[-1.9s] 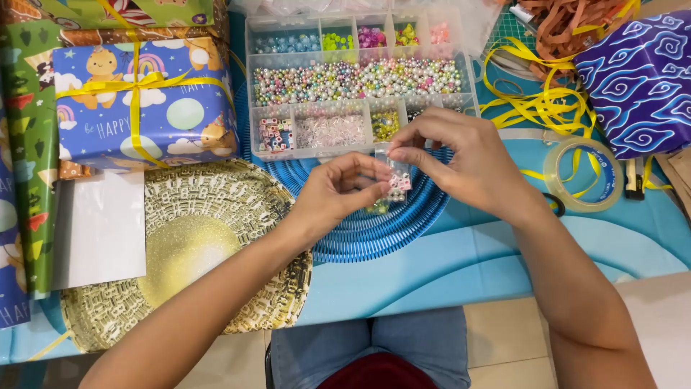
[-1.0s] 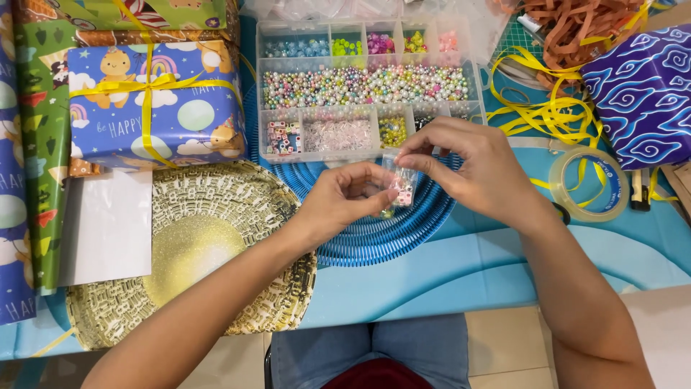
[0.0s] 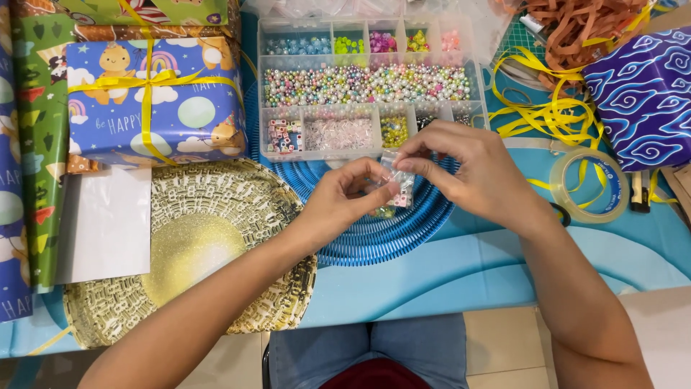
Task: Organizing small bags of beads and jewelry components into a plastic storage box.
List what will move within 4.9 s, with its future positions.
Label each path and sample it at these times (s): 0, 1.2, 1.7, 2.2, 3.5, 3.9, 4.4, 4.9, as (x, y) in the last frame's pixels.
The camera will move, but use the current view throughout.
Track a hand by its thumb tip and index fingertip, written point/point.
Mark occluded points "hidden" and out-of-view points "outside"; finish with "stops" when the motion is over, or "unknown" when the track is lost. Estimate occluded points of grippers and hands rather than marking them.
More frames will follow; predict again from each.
small clear bag of letter beads: (398, 180) (397, 179) (399, 179) (388, 183) stops
left hand: (397, 189)/(396, 181) (390, 196)/(396, 176) (389, 184)/(393, 185) (395, 194)/(392, 182) (394, 194)/(391, 186) (398, 197)/(390, 178) (398, 195)/(397, 179) (402, 204)/(397, 196)

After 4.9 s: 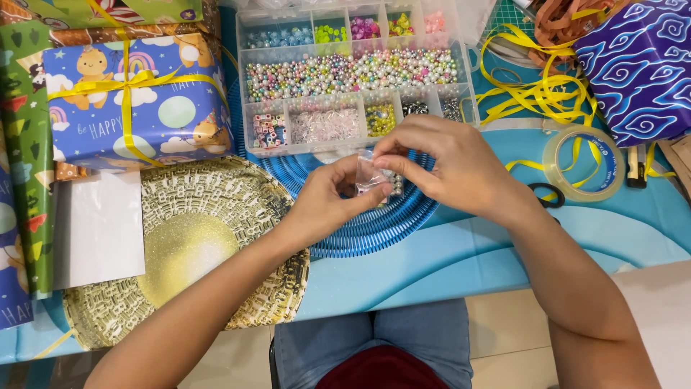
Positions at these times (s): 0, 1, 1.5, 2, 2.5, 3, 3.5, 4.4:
left hand: (390, 193)/(385, 185) (385, 192)/(383, 179) (390, 190)/(386, 184) (360, 146)/(385, 172) (362, 155)/(397, 169) (361, 154)/(395, 166) (363, 156)/(394, 170) (374, 163)/(395, 160)
right hand: (377, 159)/(376, 158) (382, 150)/(380, 149) (380, 154)/(379, 154) (379, 159)/(378, 156) (379, 158)/(382, 157) (377, 157)/(383, 154) (281, 123)/(282, 113) (264, 130)/(272, 131)

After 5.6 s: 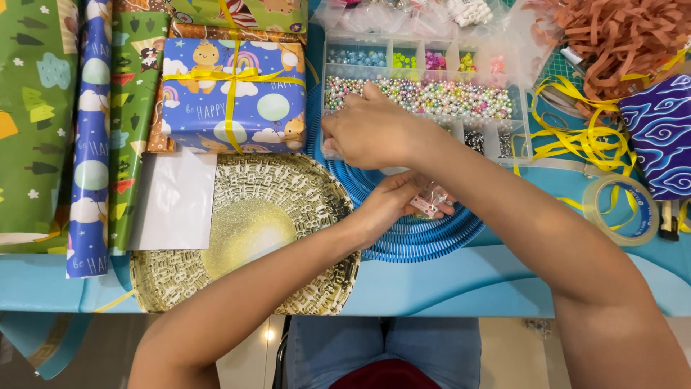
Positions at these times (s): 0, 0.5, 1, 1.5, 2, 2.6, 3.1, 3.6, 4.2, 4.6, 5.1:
small clear bag of letter beads: (430, 199) (433, 195) (431, 195) (431, 197) (435, 193) (437, 194) (434, 192) (435, 188) (439, 188) (440, 184) (448, 183)
pinch of white letter beads: hidden hidden hidden hidden hidden (348, 142) (382, 126) (451, 162) (444, 169) (439, 184) (449, 180)
left hand: (432, 172)/(450, 178) (428, 168)/(450, 181) (429, 171)/(448, 179) (429, 173)/(445, 180) (428, 168)/(449, 178) (430, 167)/(452, 179) (433, 171)/(459, 180) (428, 166)/(452, 174) (432, 169)/(455, 180) (427, 165)/(454, 163) (445, 190)/(451, 175)
right hand: (324, 144)/(336, 142) (332, 148)/(343, 148) (339, 152)/(346, 149) (341, 153)/(346, 149) (345, 150)/(346, 147) (350, 153)/(353, 147) (382, 129)/(373, 130) (453, 164)/(441, 156) (464, 171)/(432, 153) (451, 173)/(444, 163) (458, 164)/(450, 161)

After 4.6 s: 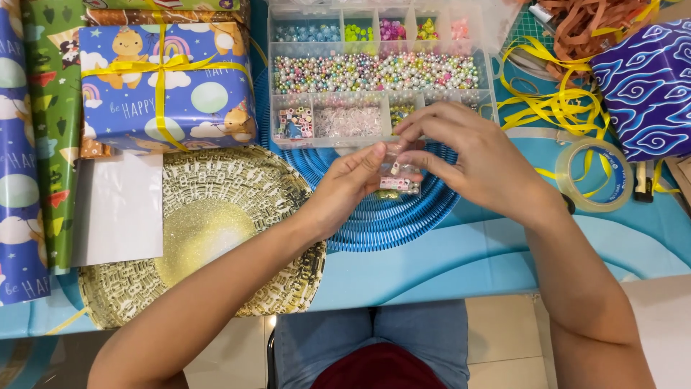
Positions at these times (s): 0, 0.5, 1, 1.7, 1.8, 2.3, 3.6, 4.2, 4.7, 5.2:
pinch of white letter beads: (396, 169) (406, 164) (410, 155) (404, 154) (403, 153) hidden hidden hidden hidden hidden
left hand: (381, 149)/(413, 144) (404, 174)/(411, 157) (403, 178)/(405, 155) (399, 172)/(402, 160) (400, 171)/(401, 159) (396, 162)/(394, 165) (402, 163)/(395, 160) (398, 169)/(393, 149) (402, 178)/(389, 148) (395, 161)/(395, 150)
right hand: (405, 157)/(399, 146) (411, 147)/(404, 143) (412, 135)/(419, 133) (410, 140)/(420, 141) (409, 139)/(415, 136) (404, 145)/(405, 147) (404, 163)/(405, 138) (407, 149)/(408, 135) (406, 145)/(408, 141) (412, 139)/(414, 134)

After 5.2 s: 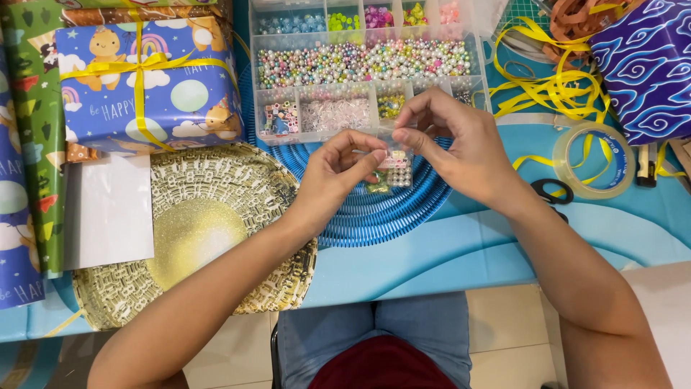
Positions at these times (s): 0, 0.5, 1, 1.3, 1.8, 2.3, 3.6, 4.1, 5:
small clear bag of letter beads: (391, 152) (388, 155) (380, 168) (378, 165) (377, 166) (376, 170) (379, 174) (374, 176) (382, 165)
left hand: (382, 154)/(382, 142) (381, 155)/(374, 131) (366, 138)/(406, 156) (367, 141)/(404, 162) (366, 142)/(400, 151) (372, 146)/(397, 142) (372, 150)/(396, 142) (375, 163)/(394, 143) (371, 145)/(398, 143)
right hand: (397, 130)/(398, 125) (393, 133)/(396, 128) (389, 144)/(390, 140) (387, 147)/(387, 146) (383, 146)/(390, 146) (269, 122)/(268, 108) (302, 142)/(286, 112) (295, 140)/(286, 110) (281, 149)/(284, 129)

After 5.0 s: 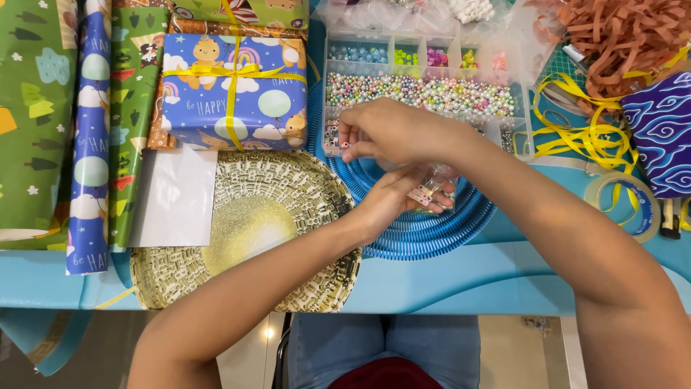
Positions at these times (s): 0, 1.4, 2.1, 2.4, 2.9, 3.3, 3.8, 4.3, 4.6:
pinch of white and pink letter beads: (344, 144) (444, 126) (448, 170) hidden hidden hidden hidden hidden hidden
left hand: (424, 167)/(446, 169) (424, 162)/(452, 171) (434, 167)/(459, 179) (432, 165)/(455, 181) (430, 165)/(455, 179) (432, 165)/(454, 184) (425, 192)/(447, 187) (430, 175)/(452, 181) (429, 169)/(453, 179)
right hand: (344, 161)/(347, 143) (439, 134)/(441, 123) (468, 168)/(447, 156) (464, 157)/(449, 136) (465, 158)/(447, 136) (424, 132)/(409, 120) (331, 154)/(338, 132) (322, 153)/(334, 150) (332, 149)/(339, 149)

